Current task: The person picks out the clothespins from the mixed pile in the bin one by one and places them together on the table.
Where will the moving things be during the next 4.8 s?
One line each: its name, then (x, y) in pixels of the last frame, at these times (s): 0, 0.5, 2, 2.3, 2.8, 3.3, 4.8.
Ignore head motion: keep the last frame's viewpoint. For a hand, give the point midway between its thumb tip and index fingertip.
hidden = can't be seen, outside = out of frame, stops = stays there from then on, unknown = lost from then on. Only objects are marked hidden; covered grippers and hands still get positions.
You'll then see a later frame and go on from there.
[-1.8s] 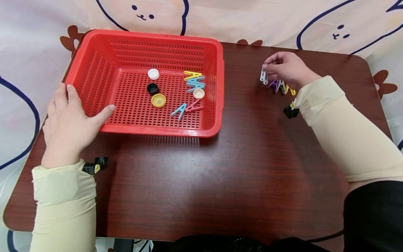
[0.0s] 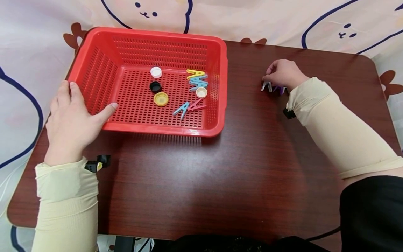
right hand: (261, 78) (261, 79) (281, 73) (279, 83) (276, 83) (263, 77) (219, 49)

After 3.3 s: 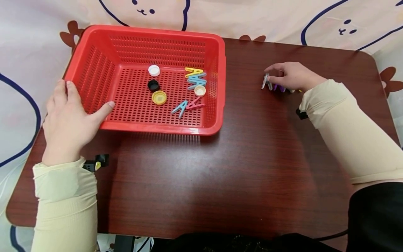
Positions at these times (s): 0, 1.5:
right hand: (262, 75) (217, 47)

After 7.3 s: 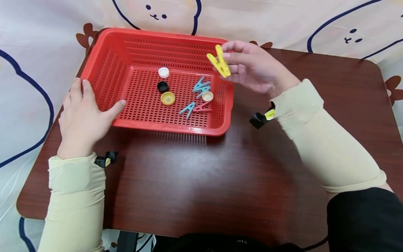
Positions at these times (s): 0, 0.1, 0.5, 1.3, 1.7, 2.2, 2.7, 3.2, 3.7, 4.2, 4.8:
yellow clothespin: (220, 62) (232, 65) (263, 71) (284, 84) (270, 99) (267, 109) (267, 110) (266, 107) (269, 104) (268, 112) (270, 113)
right hand: (217, 56) (229, 58) (261, 66) (281, 81) (266, 95) (263, 107) (263, 109) (263, 105) (268, 102) (267, 109) (271, 103)

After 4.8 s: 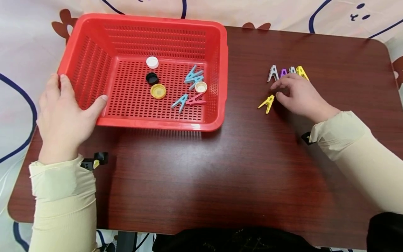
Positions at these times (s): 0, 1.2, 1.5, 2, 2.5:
yellow clothespin: (268, 104) (271, 92) (270, 91) (270, 91) hidden
right hand: (269, 93) (264, 91) (264, 90) (250, 59) (184, 53)

